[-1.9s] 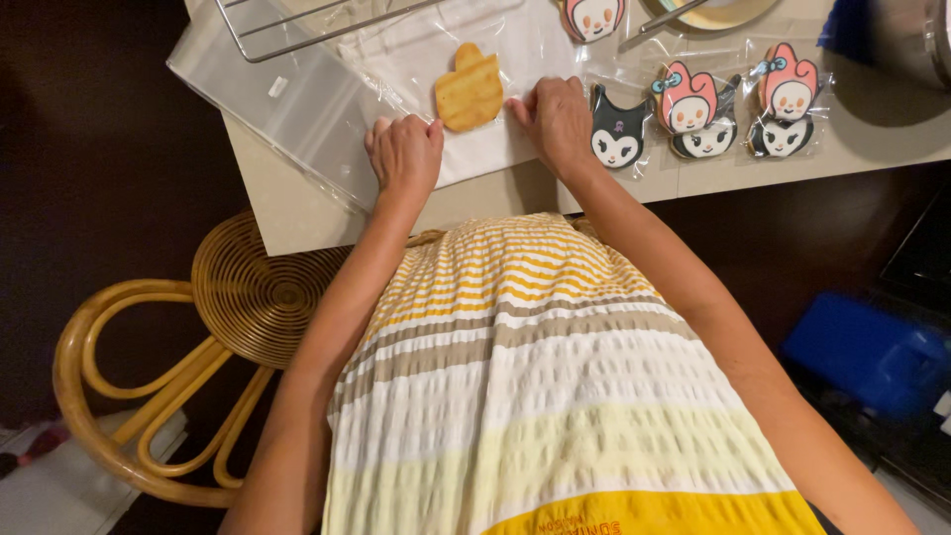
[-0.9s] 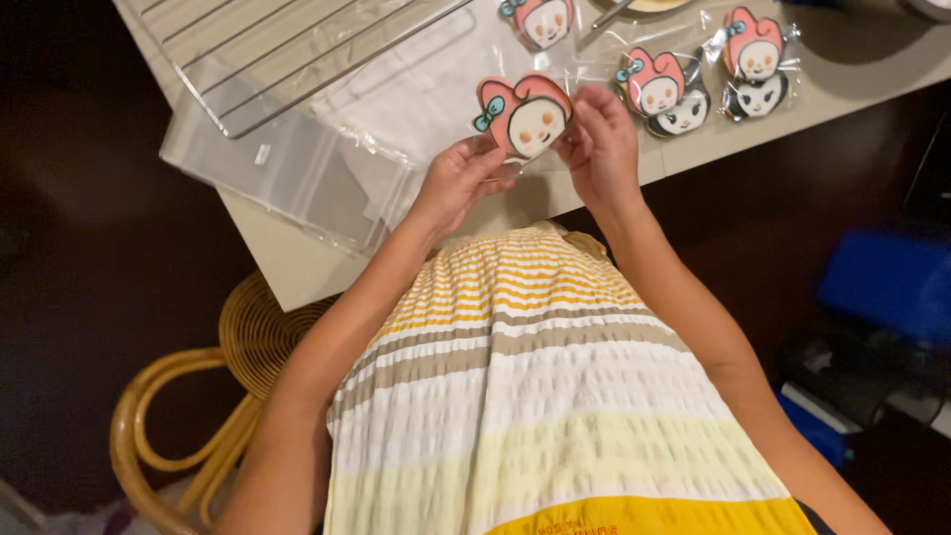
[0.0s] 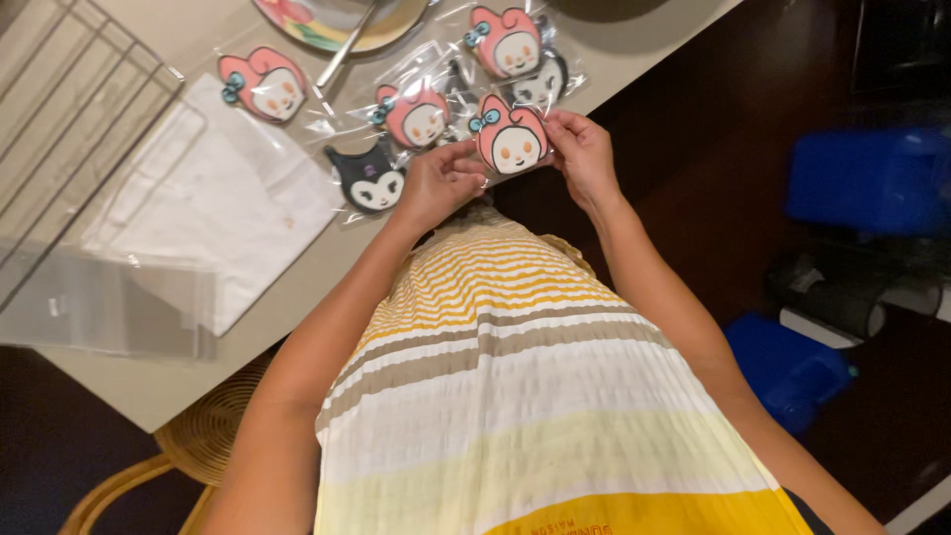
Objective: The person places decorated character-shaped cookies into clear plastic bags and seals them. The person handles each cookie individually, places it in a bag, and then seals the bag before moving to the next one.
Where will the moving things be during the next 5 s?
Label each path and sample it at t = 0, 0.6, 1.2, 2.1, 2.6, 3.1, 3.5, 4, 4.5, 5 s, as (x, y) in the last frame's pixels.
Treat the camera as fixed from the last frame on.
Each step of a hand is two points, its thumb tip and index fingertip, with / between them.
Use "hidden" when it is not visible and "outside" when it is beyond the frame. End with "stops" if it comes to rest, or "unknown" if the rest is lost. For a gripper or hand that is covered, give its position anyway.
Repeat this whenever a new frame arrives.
bagged pink bunny cookie: (511, 137) (634, 33) (624, 16) (522, 87) stops
bagged pink bunny cookie: (264, 85) (264, 85) (264, 85) (275, 105) (320, 189) (332, 196) (290, 157) (301, 163) (297, 155) (297, 155)
left hand: (477, 176)/(477, 144) (582, 98)/(571, 62) (416, 80)/(414, 69) (255, 165)/(251, 159) (276, 224)/(256, 181) (275, 184)/(287, 178) (335, 151)/(339, 152) (278, 195)/(249, 166) (294, 204)/(229, 160) (301, 208)/(235, 159)
right hand: (553, 122)/(541, 118) (652, 31)/(638, 32) (629, 24)/(634, 3) (318, 134)/(307, 132) (315, 136)/(314, 130) (328, 166)/(317, 151) (344, 211)/(336, 211) (363, 205)/(368, 196) (321, 195)/(329, 147) (316, 194)/(324, 136)

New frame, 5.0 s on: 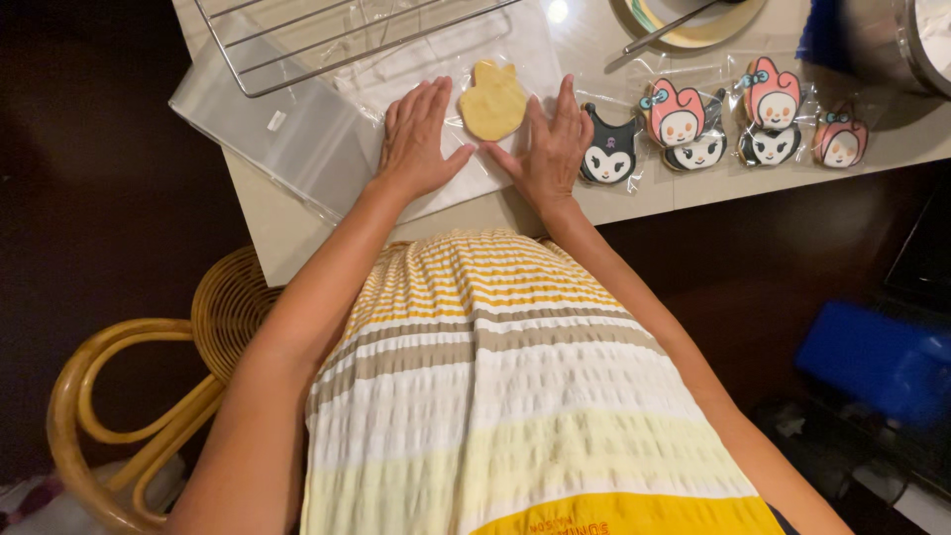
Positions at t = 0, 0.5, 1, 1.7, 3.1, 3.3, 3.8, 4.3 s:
bagged pink bunny cookie: (492, 103) (488, 103) (495, 94) (472, 77) (461, 81) (461, 82) (460, 91) (460, 91)
thin clear adhesive backing strip: hidden hidden hidden hidden (527, 127) (638, 55) (504, 116) hidden
left hand: (466, 150)/(444, 78) (462, 150)/(445, 76) (460, 127)/(431, 69) (441, 136)/(439, 117) (442, 148)/(439, 134) (442, 152)/(440, 135) (495, 129)/(498, 121) (409, 66)/(403, 65)
right hand: (486, 144)/(531, 98) (485, 148)/(525, 83) (519, 178)/(513, 157) (469, 156)/(462, 148) (587, 91)/(592, 80) (672, 24)/(667, 34) (536, 78)/(529, 87) (488, 104)/(473, 89)

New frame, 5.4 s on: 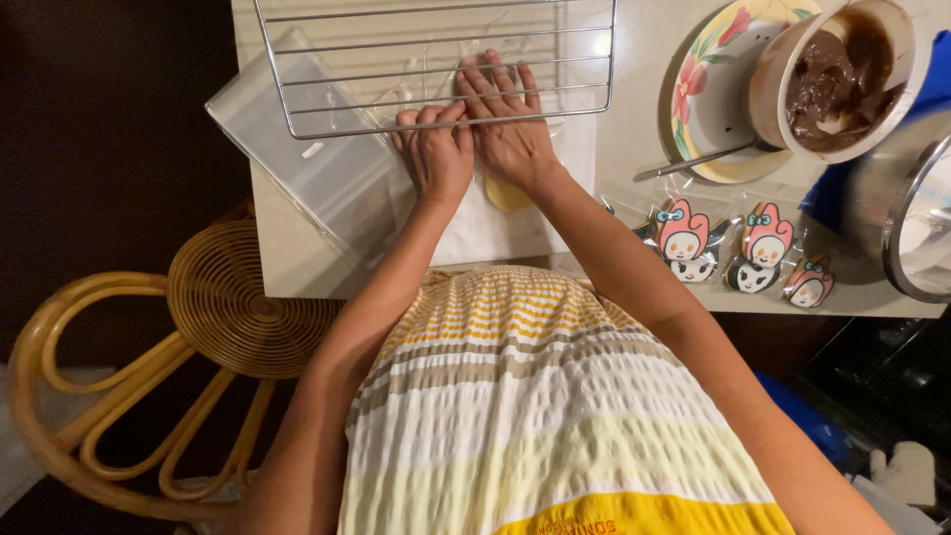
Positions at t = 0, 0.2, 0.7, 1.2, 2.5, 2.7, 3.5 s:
bagged pink bunny cookie: (508, 178) (508, 178) (508, 178) (520, 184) (518, 180) (516, 181) (560, 187)
left hand: (467, 122)/(463, 105) (466, 124)/(463, 107) (450, 204)/(466, 179) (479, 224)/(488, 220) (476, 202)/(466, 202) (478, 198)/(462, 203) (495, 173)/(495, 192)
right hand: (465, 120)/(465, 75) (465, 117)/(466, 71) (571, 200)/(559, 192) (557, 220)/(549, 212) (545, 195)/(554, 193) (548, 188)/(556, 193) (553, 202)/(555, 186)

